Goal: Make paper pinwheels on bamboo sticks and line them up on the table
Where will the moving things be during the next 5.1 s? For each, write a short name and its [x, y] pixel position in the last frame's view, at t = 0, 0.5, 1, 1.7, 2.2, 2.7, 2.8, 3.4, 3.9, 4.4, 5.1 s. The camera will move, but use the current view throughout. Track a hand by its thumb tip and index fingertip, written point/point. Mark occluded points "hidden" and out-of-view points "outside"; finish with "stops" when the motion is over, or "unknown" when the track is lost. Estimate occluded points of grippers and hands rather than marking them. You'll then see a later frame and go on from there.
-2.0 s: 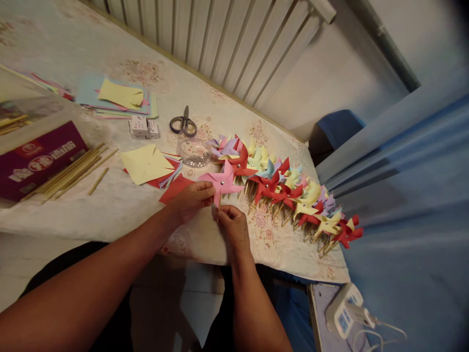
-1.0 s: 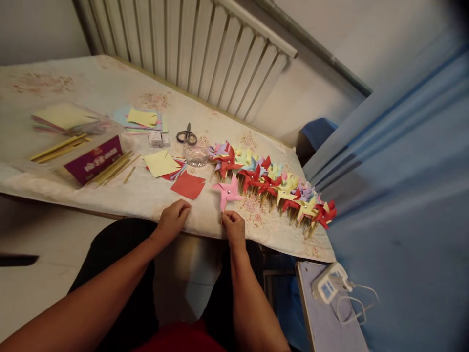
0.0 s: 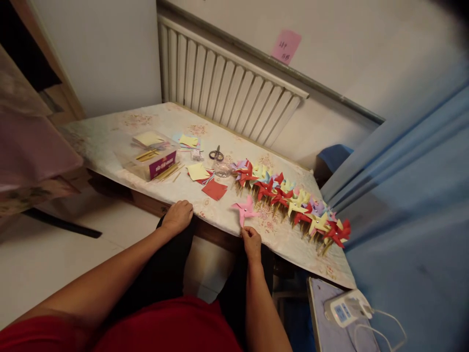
pink paper pinwheel: [245, 210] [244, 211] [242, 211] [242, 210] [242, 210] [234, 204] stops
thin bamboo stick: hidden hidden hidden hidden hidden [212, 198] [216, 203] [245, 217] [251, 216] [250, 219] [247, 215]
left hand: [192, 210]/[192, 212] [182, 199]/[181, 198] [161, 183]/[162, 181] unknown
right hand: [243, 230]/[241, 232] [241, 230]/[239, 231] [241, 229]/[239, 231] [241, 229]/[239, 230] [241, 228]/[238, 230] [248, 219]/[245, 219] [251, 216]/[247, 215] [236, 227]/[232, 232] [261, 222]/[256, 218] [262, 223]/[256, 222] [255, 219]/[250, 219]

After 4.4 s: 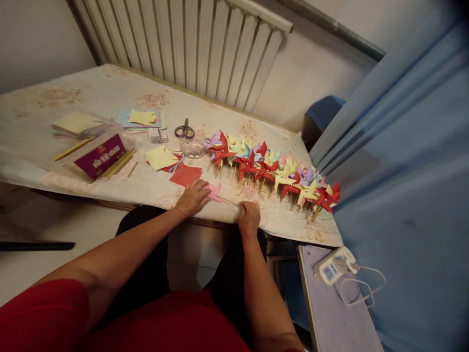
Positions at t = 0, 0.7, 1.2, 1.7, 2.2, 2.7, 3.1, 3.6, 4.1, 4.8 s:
left hand: [210, 198]/[211, 193] [211, 196]/[211, 193] [212, 196]/[211, 192] [212, 194]/[211, 192] [212, 195]/[211, 192] [212, 194]/[211, 192] [212, 194]/[212, 192] [212, 195]/[211, 192] [208, 210]/[210, 212] [219, 215]/[220, 217]
right hand: [245, 206]/[238, 205] [237, 202]/[232, 203] [237, 201]/[232, 203] [237, 200]/[232, 202] [237, 201]/[232, 202] [236, 201]/[232, 203] [236, 202]/[232, 204] [244, 207]/[240, 209] [240, 203]/[238, 205] [222, 214]/[220, 216]

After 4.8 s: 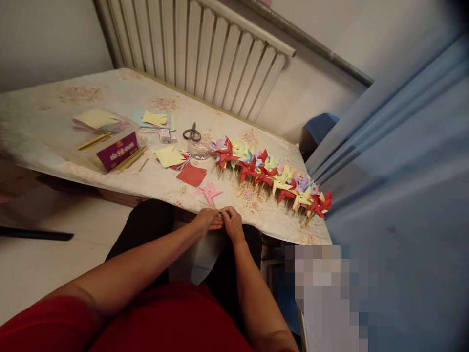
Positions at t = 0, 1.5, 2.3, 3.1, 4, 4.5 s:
left hand: [220, 212]/[221, 215] [207, 200]/[209, 194] [213, 198]/[214, 193] stops
right hand: [224, 212]/[221, 213] [245, 208]/[242, 210] [242, 204]/[238, 206] [239, 201]/[235, 202] stops

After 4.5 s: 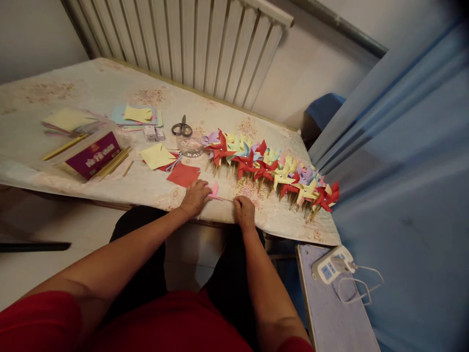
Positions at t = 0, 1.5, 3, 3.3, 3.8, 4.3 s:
pink paper pinwheel: [213, 192] [208, 202] stops
thin bamboo stick: [226, 199] [239, 197] [229, 207] [226, 207] stops
left hand: [211, 196]/[212, 194] [187, 196]/[186, 198] [204, 201]/[208, 202] stops
right hand: [237, 201]/[233, 203] [249, 204]/[246, 204] [241, 208]/[237, 210] [238, 207]/[235, 210] stops

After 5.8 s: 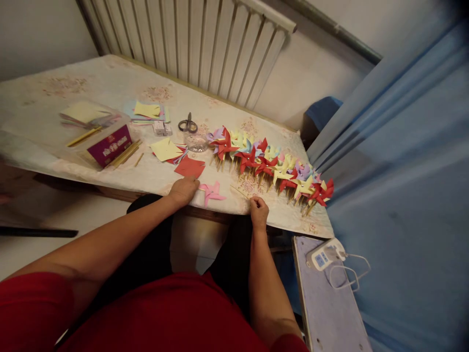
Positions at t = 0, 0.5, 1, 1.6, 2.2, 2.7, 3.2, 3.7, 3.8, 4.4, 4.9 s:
thin bamboo stick: [243, 195] [243, 193] [242, 191] [235, 196] [231, 198] [229, 197] [226, 198] stops
left hand: [194, 186]/[195, 188] [202, 183]/[202, 185] [212, 176]/[211, 179] [209, 174]/[212, 174] [205, 182]/[207, 181] [209, 196]/[209, 193] stops
right hand: [253, 199]/[250, 201] [254, 199]/[251, 201] [252, 197]/[249, 199] [247, 199]/[244, 200] [244, 199]/[241, 201] [242, 198]/[239, 200] [237, 198]/[234, 199] stops

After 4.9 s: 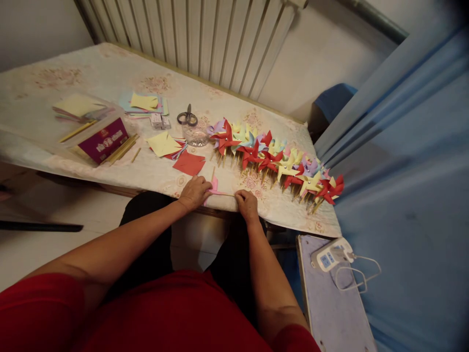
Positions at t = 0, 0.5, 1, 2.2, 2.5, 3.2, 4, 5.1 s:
pink paper pinwheel: [213, 188] [213, 188] [211, 189] [215, 189] [210, 185] [197, 175] [191, 174] [197, 173]
thin bamboo stick: [226, 195] [227, 195] [242, 192] [246, 191] [246, 190] [237, 190] [236, 189] [233, 185]
left hand: [211, 191]/[211, 189] [211, 191]/[211, 189] [210, 183]/[209, 180] [205, 169]/[204, 172] unknown
right hand: [237, 195]/[234, 197] [238, 195]/[235, 197] [255, 197]/[251, 199] [256, 195]/[253, 197] [256, 196]/[252, 196] [251, 197]/[248, 199] [249, 196]/[245, 197] [246, 192]/[242, 194]

